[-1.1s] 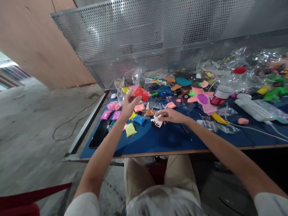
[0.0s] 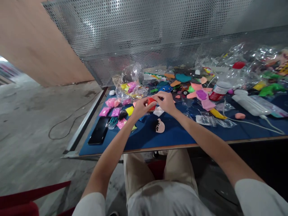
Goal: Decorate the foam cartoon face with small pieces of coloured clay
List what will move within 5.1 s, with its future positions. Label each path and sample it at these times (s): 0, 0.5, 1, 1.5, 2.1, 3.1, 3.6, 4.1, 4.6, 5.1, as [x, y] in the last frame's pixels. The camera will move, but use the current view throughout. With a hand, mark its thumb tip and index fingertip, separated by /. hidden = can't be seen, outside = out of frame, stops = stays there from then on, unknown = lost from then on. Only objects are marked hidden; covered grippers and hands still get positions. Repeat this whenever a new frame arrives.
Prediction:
red clay packet: [152, 104] [150, 104] [151, 104] [152, 105] [151, 105] [148, 107] [147, 105] [146, 108] stops
left hand: [157, 102]/[151, 105] [154, 100]/[148, 107] [156, 100]/[151, 107] [156, 101]/[152, 107] [155, 102]/[152, 106] [153, 106]/[152, 110] [151, 106]/[150, 105] stops
right hand: [152, 95]/[151, 99] [154, 98]/[149, 98] [154, 98]/[150, 98] [154, 99]/[149, 99] [154, 99]/[152, 100] [152, 102]/[150, 104] [151, 103]/[146, 103] [151, 104]/[148, 107] stops

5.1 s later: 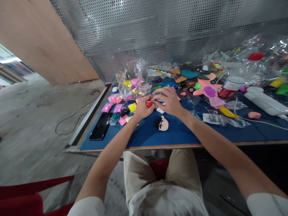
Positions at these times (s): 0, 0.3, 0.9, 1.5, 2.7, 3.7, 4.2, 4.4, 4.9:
red clay packet: [149, 103] [150, 104] [153, 109] [153, 110] [154, 108] [151, 103] stops
left hand: [154, 104]/[154, 103] [155, 105]/[155, 103] [152, 103]/[150, 106] [150, 106]/[148, 109] [155, 101]/[151, 103] [158, 105]/[154, 103] [157, 101]/[153, 105] [157, 99]/[153, 106] [158, 102]/[153, 106]

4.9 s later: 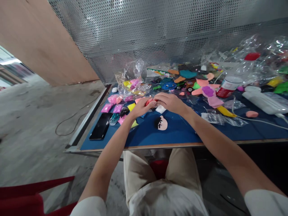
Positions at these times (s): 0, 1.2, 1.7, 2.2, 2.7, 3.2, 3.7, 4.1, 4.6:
foam cartoon face with black hair: [161, 123] [161, 123] [161, 123] [164, 123] [152, 105] [152, 106] [152, 107] [152, 107] [156, 122]
red clay packet: [150, 102] [131, 100] [128, 103] stops
small red clay piece: hidden [158, 88] [165, 98] [166, 98] [161, 104] [154, 114] [153, 114] [153, 114] [158, 105]
left hand: [156, 101]/[152, 106] [133, 97]/[136, 97] [148, 102]/[144, 109] [162, 123]/[157, 120] [153, 103]/[154, 103] [153, 104]/[154, 101] [154, 103]/[155, 102] [154, 104]/[154, 102] [157, 117]/[158, 115]
right hand: [155, 102]/[151, 103] [162, 91]/[157, 92] [164, 96]/[162, 100] [164, 100]/[162, 98] [159, 105]/[158, 105] [153, 114]/[152, 113] [152, 114]/[152, 113] [151, 115]/[153, 113] [160, 105]/[156, 104]

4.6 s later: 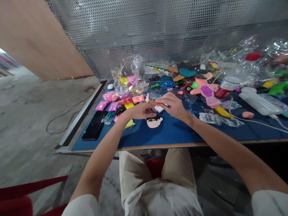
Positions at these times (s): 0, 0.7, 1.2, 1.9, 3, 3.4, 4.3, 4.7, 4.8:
small red clay piece: [156, 104] [154, 100] [155, 102] [154, 102] [156, 98] [159, 107] [158, 102] stops
left hand: [155, 116]/[156, 114] [154, 99]/[154, 98] [153, 101]/[154, 102] [154, 101]/[154, 104] [154, 98]/[157, 97] [158, 108]/[159, 109] [161, 102]/[160, 101] [157, 101]/[155, 96] [158, 102]/[154, 96]
right hand: [158, 105]/[153, 103] [156, 105]/[156, 102] [156, 105]/[156, 103] [155, 106]/[153, 101] [168, 91]/[164, 87] [165, 93]/[163, 94] [155, 105]/[159, 102] [157, 104]/[160, 98] [157, 105]/[160, 101]

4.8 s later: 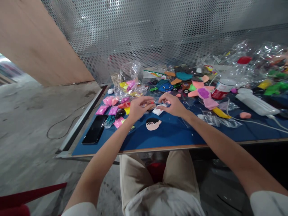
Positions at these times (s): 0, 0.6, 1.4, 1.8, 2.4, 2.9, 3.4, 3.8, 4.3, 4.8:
foam cartoon face with black hair: [153, 124] [153, 124] [153, 124] [153, 124] [153, 124] [153, 124] [153, 124] [153, 124] [152, 124] [152, 104]
small red clay piece: [155, 105] [155, 101] [155, 104] [155, 104] [155, 104] [156, 104] [154, 103] [153, 105] [150, 114] [148, 116]
left hand: [156, 105]/[153, 100] [154, 104]/[152, 93] [156, 106]/[155, 97] [155, 105]/[153, 96] [155, 105]/[156, 104] [155, 107]/[157, 106] [153, 104]/[156, 103] [152, 105]/[154, 103] [149, 115]/[150, 113] [148, 117]/[149, 115]
right hand: [155, 108]/[159, 104] [155, 103]/[153, 105] [154, 105]/[154, 107] [158, 100]/[159, 107] [155, 103]/[156, 106] [155, 104]/[156, 107] [156, 105]/[157, 109] [154, 130]/[156, 118] [154, 130]/[151, 117] [152, 109]/[152, 105]

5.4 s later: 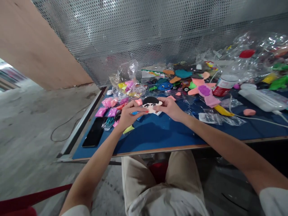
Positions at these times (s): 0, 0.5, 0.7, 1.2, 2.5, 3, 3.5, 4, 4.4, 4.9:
small red clay piece: [148, 111] [149, 113] [149, 113] [151, 112] [149, 112] [148, 112] [149, 113] [140, 108] [144, 111] [144, 108]
left hand: [147, 113]/[149, 110] [149, 115]/[150, 112] [149, 114]/[150, 111] [149, 114]/[150, 110] [148, 113]/[149, 110] [147, 114]/[147, 111] [148, 114]/[148, 112] [140, 107]/[136, 107] [145, 112]/[144, 111] [142, 110]/[146, 105]

